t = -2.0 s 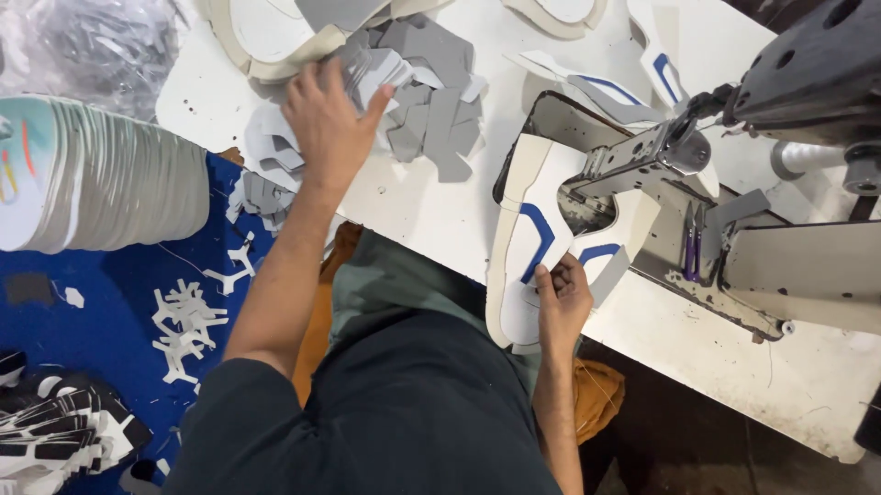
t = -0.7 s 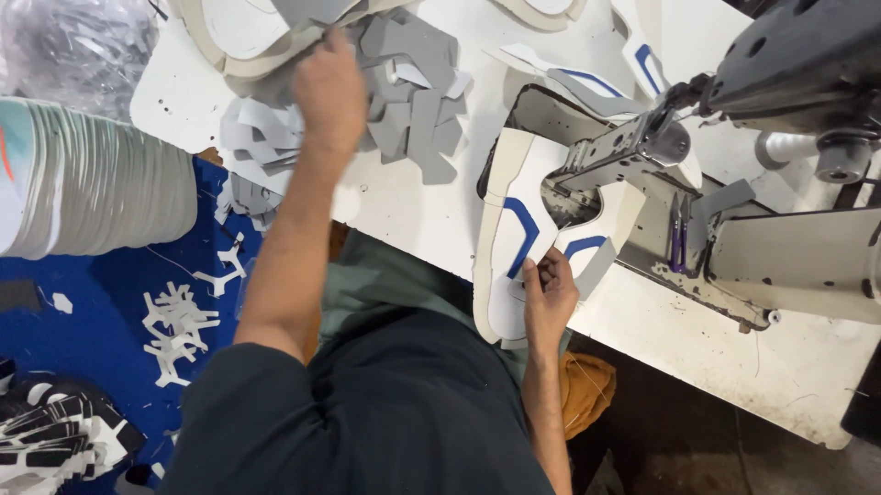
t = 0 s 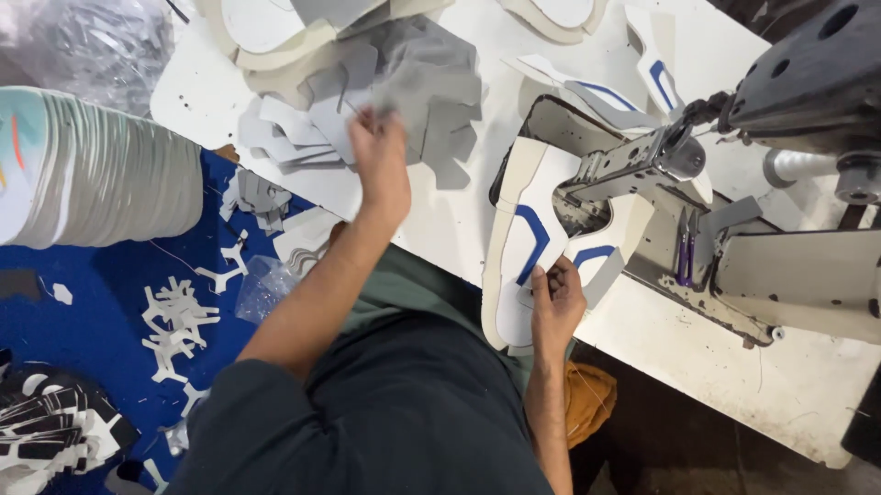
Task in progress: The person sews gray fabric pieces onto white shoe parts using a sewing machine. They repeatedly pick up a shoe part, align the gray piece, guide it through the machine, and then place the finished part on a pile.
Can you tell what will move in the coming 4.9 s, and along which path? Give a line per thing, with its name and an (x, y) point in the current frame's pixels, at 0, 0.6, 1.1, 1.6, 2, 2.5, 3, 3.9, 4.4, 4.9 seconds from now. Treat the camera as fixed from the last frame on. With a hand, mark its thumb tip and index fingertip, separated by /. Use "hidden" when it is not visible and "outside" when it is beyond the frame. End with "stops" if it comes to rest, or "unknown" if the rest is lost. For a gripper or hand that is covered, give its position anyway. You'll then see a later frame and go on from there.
gray angled fabric piece: hidden hidden hidden hidden hidden hidden (398, 91) (507, 228) stops
bunch of light gray cut pieces: (292, 133) (307, 143) (328, 149) (317, 118) hidden hidden hidden hidden hidden hidden
left hand: (385, 113)/(372, 103) (348, 110)/(307, 69) (316, 156)/(324, 105) (306, 135)/(319, 116) (391, 86)/(385, 42) (392, 121)/(378, 88) (382, 115)/(369, 89) (501, 244)/(503, 227) stops

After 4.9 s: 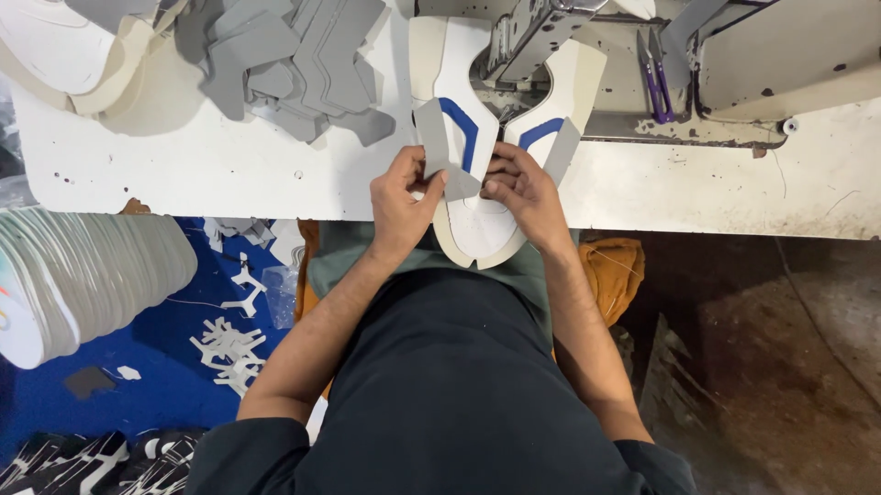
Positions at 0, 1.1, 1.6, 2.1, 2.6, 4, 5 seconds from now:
white shoe upper with blue stripes: (491, 140) (489, 142) (480, 146) (479, 150) (480, 148) (500, 145) (470, 89)
gray angled fabric piece: (442, 154) (442, 156) (430, 157) (428, 161) (429, 155) (453, 172) (463, 64)
left hand: (446, 173)/(433, 157) (450, 178)/(440, 155) (453, 190)/(442, 152) (459, 193)/(441, 152) (456, 184)/(445, 152) (447, 133)/(445, 132) outside
right hand: (488, 185)/(486, 147) (480, 198)/(493, 151) (474, 194)/(486, 145) (485, 189)/(482, 151) (477, 201)/(493, 138) (488, 213)/(513, 153) (472, 130)/(495, 109)

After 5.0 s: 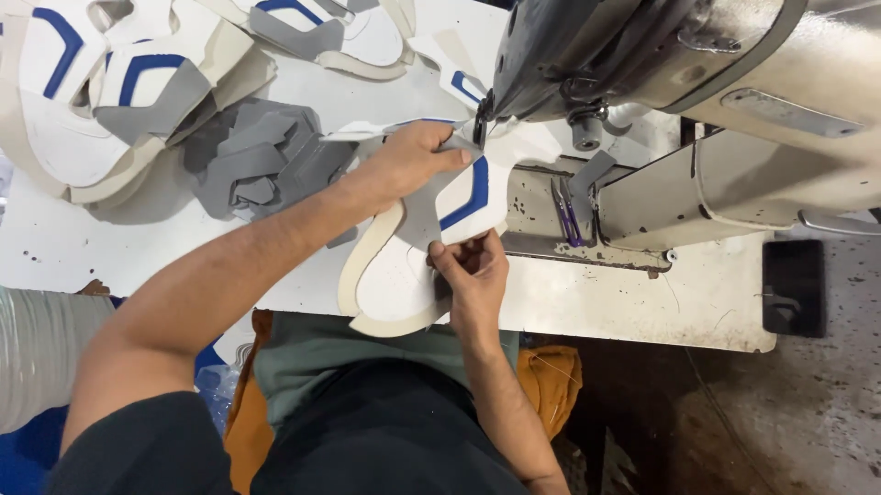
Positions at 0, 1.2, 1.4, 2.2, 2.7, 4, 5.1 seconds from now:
white shoe upper with blue stripes: (434, 220) (505, 199) (507, 202) (527, 192) (527, 192) (490, 210) (488, 195)
gray angled fabric piece: (428, 203) (486, 179) (487, 179) (494, 163) (494, 163) (469, 175) (475, 169)
white shoe upper with blue stripes and gray panels: (438, 94) (438, 94) (438, 94) (338, 54) outside (356, 38) (356, 38)
black-handled scissors: hidden (429, 247) (429, 247) (452, 261) (439, 228) (436, 260) (436, 260)
left hand: (468, 157)/(468, 161) (478, 158)/(467, 132) (478, 157)/(469, 132) (396, 100)/(398, 108) (354, 40)/(360, 49) (485, 198)/(464, 138) (457, 141)/(455, 118)
right hand: (434, 246)/(451, 233) (528, 216)/(541, 194) (482, 331)/(469, 332) (442, 285)/(455, 281) (436, 248)/(456, 255) (509, 215)/(504, 211) (498, 196)/(502, 201)

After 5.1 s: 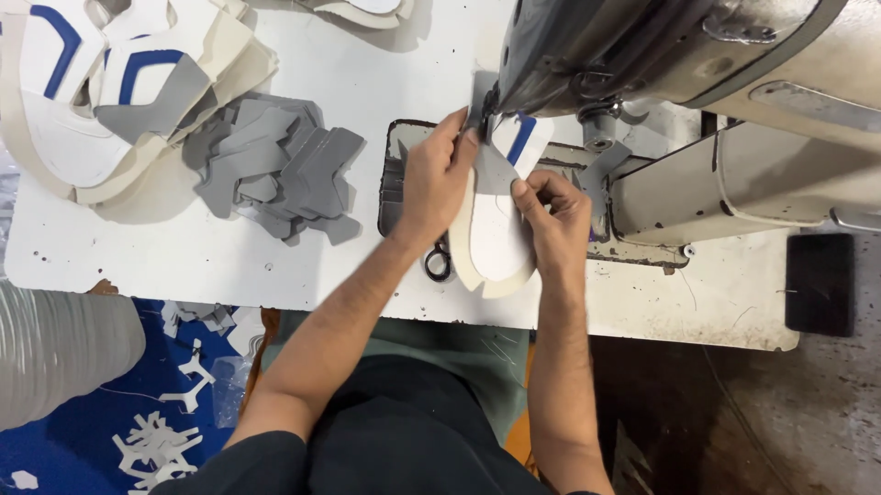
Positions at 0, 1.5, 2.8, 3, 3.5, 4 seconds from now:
white shoe upper with blue stripes: (501, 186) (488, 170) (502, 154) (499, 151) (489, 134) (464, 116)
gray angled fabric piece: (489, 158) (485, 91) (454, 112) (442, 106) (434, 103) (428, 134)
left hand: (471, 129)/(469, 105) (480, 115)/(476, 88) (465, 140)/(452, 119) (462, 113)/(460, 104) (461, 114)/(445, 93) (455, 141)/(447, 145)
right hand: (512, 186)/(515, 192) (510, 253)/(533, 210) (527, 221)/(543, 183) (517, 213)/(538, 178) (537, 189)/(553, 157) (569, 131)/(565, 116)

